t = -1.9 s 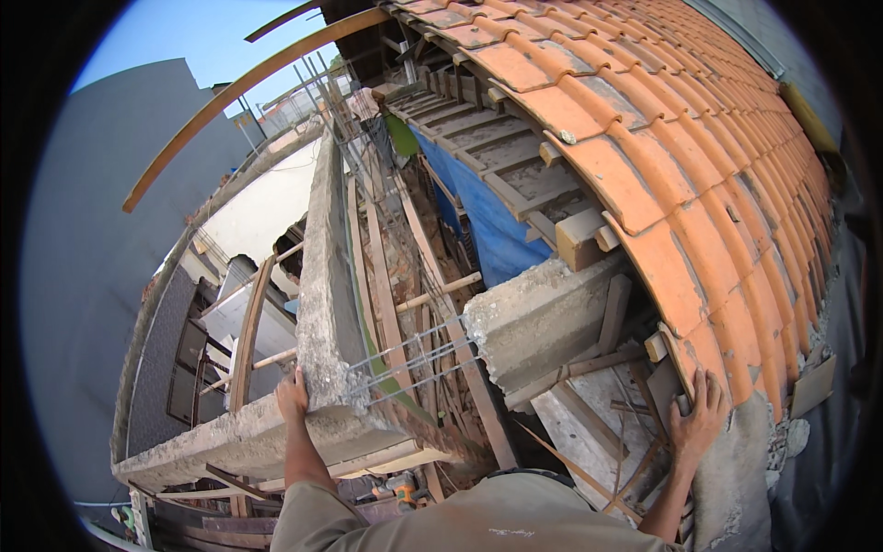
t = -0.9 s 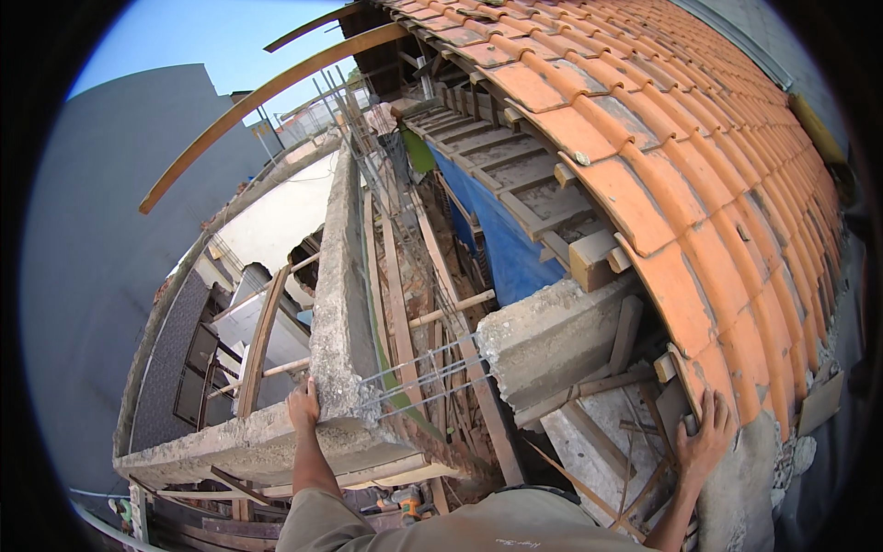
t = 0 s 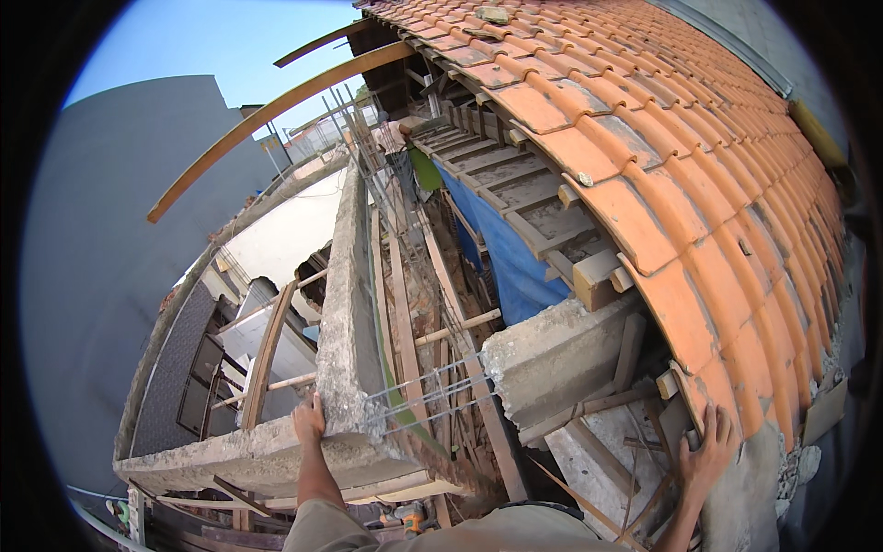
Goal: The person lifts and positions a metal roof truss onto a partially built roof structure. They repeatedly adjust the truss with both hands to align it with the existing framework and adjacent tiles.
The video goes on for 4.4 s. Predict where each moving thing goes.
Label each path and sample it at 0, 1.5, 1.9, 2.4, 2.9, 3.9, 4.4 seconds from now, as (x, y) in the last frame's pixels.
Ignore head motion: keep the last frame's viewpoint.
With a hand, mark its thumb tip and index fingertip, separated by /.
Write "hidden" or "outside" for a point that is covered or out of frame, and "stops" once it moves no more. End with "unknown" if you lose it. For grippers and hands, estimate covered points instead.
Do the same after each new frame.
left hand: (316, 393)/(312, 405) (324, 393)/(318, 401) (330, 390)/(324, 400) (335, 387)/(331, 399) (334, 385)/(331, 398) (338, 386)/(332, 400) (340, 390)/(332, 400)
right hand: (691, 444)/(714, 406) (688, 425)/(711, 407) (628, 366)/(639, 342) (536, 324)/(553, 306) (536, 320)/(547, 309) (530, 324)/(533, 318) (515, 330)/(529, 320)

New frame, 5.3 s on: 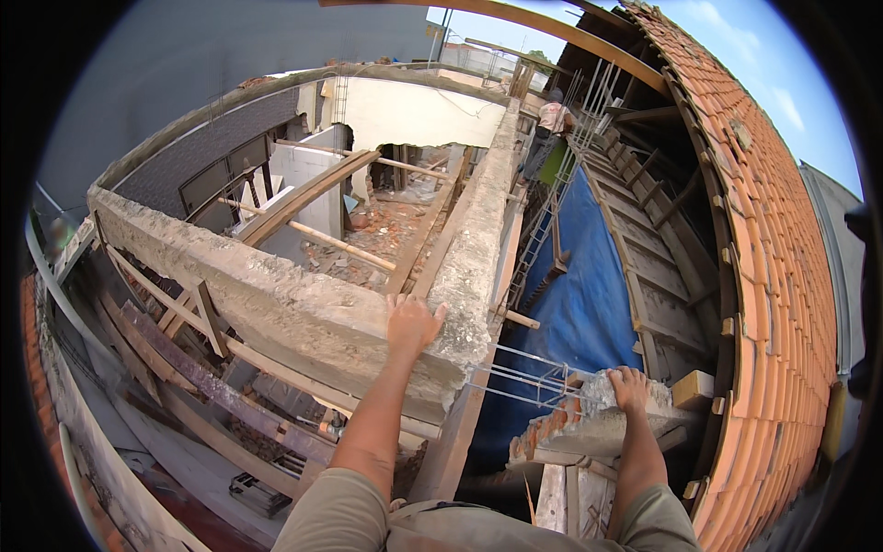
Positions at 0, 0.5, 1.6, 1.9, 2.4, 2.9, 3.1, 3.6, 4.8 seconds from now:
left hand: (443, 304)/(419, 304) (440, 305)/(414, 304) (439, 305)/(415, 304) (444, 306)/(412, 304) (443, 307)/(413, 304) (436, 304)/(409, 300) (433, 303)/(405, 300) (429, 304)/(405, 302) (417, 295)/(393, 294)

